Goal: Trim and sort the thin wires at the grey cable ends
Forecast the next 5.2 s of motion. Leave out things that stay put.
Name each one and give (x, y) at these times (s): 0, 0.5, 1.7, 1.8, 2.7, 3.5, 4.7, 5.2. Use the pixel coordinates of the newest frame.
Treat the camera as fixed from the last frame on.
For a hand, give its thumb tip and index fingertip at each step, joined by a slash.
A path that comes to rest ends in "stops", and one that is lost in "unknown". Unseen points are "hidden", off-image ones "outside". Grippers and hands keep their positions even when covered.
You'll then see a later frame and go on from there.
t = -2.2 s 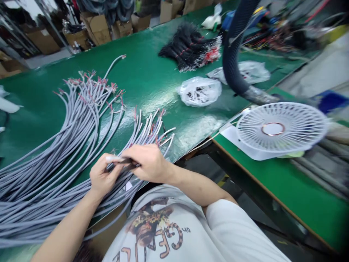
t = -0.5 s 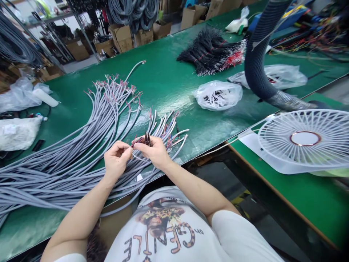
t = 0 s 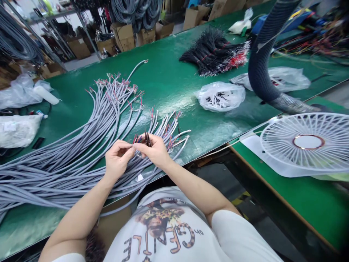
black thread snips: (147, 140) (147, 138) (146, 146) (147, 146) (140, 150) (144, 152) (138, 161) (144, 160)
grey multi-wire cable: (130, 148) (129, 147) (125, 163) (125, 165) (122, 164) (125, 162) (129, 161) (132, 161)
left hand: (135, 149)/(131, 149) (130, 146)/(127, 149) (126, 166)/(126, 165) (121, 172)/(126, 167) (124, 168)/(122, 145) (129, 166)/(133, 158) (135, 164)/(136, 159) (129, 157)/(133, 147)
right hand: (133, 145)/(137, 145) (135, 140)/(136, 142) (132, 150)/(134, 153) (131, 152)/(133, 154) (128, 156)/(130, 156) (141, 157)/(134, 147) (141, 164)/(134, 159) (141, 166)/(135, 160)

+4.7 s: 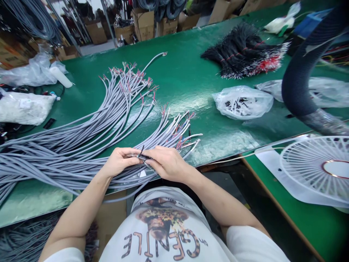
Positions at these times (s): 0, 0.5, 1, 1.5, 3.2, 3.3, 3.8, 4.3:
black thread snips: (145, 157) (156, 160) (163, 161) (164, 159) (160, 145) (160, 142) (142, 147) (151, 144)
grey multi-wire cable: (135, 156) (139, 157) (144, 151) (146, 151) (142, 152) (142, 148) (139, 141) (138, 139)
left hand: (141, 160)/(142, 155) (137, 152)/(142, 142) (147, 145)/(148, 146) (148, 144)/(147, 143) (142, 158)/(141, 158) (141, 153)/(141, 153) (139, 144)/(139, 142) (137, 136)/(136, 139)
right hand: (147, 161)/(141, 154) (147, 162)/(141, 155) (149, 161)/(145, 156) (149, 160)/(145, 158) (143, 145)/(152, 152) (144, 143)/(149, 149) (137, 144)/(142, 133) (147, 139)/(144, 140)

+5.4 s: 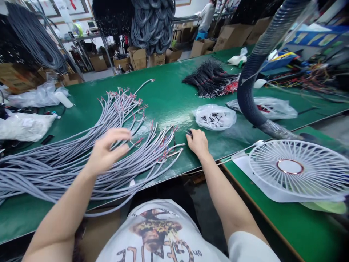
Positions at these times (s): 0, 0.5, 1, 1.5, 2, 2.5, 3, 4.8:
black thread snips: (189, 134) (196, 138) stops
grey multi-wire cable: (134, 144) (134, 144) (134, 144) (133, 149) (141, 139) (131, 138) (136, 144) (171, 154)
thin black pick tool: hidden hidden (174, 135) (190, 134) (195, 145) (198, 149) (194, 151) (180, 158)
right hand: (188, 135)/(189, 130) (174, 140)/(173, 140) (176, 139)/(174, 136) (192, 129)/(195, 123) (197, 141)/(201, 136) (198, 148)/(202, 142) (194, 150)/(197, 144) (183, 163)/(176, 155)

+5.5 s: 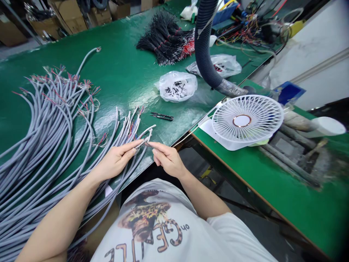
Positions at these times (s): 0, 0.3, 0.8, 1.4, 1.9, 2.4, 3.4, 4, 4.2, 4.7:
grey multi-wire cable: (139, 146) (137, 143) (131, 140) (131, 143) (132, 141) (130, 140) (128, 144) stops
thin black pick tool: (149, 145) (143, 161) (151, 145) (146, 146) (147, 151) (153, 155) (144, 144) (143, 145) (141, 145) (156, 145)
left hand: (136, 150)/(142, 140) (137, 146)/(141, 138) (130, 141)/(132, 140) (129, 143)/(135, 144) (131, 142)/(134, 144) (129, 142)/(129, 143) (126, 142)/(129, 148) (129, 143)/(127, 155) (131, 144)/(129, 155) (130, 143)/(130, 155)
right hand: (154, 150)/(145, 143) (146, 159)/(135, 158) (153, 149)/(142, 141) (146, 149)/(139, 144) (146, 151)/(141, 153) (151, 141)/(150, 144) (145, 147)/(138, 143) (142, 145)/(137, 145) (140, 147)/(136, 150) (154, 146)/(150, 146)

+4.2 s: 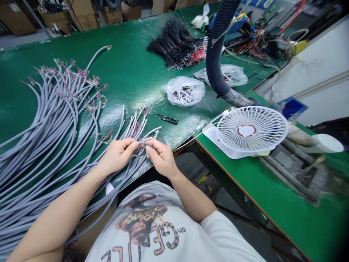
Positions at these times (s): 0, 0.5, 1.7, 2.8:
thin black pick tool: (148, 146) (163, 147) (156, 147) (142, 144)
left hand: (138, 143)/(134, 154) (137, 142)/(135, 154) (140, 148)/(142, 148) (134, 144)/(135, 143)
right hand: (147, 147)/(142, 149) (161, 147)/(156, 147) (156, 148)/(153, 149) (139, 147)/(139, 146)

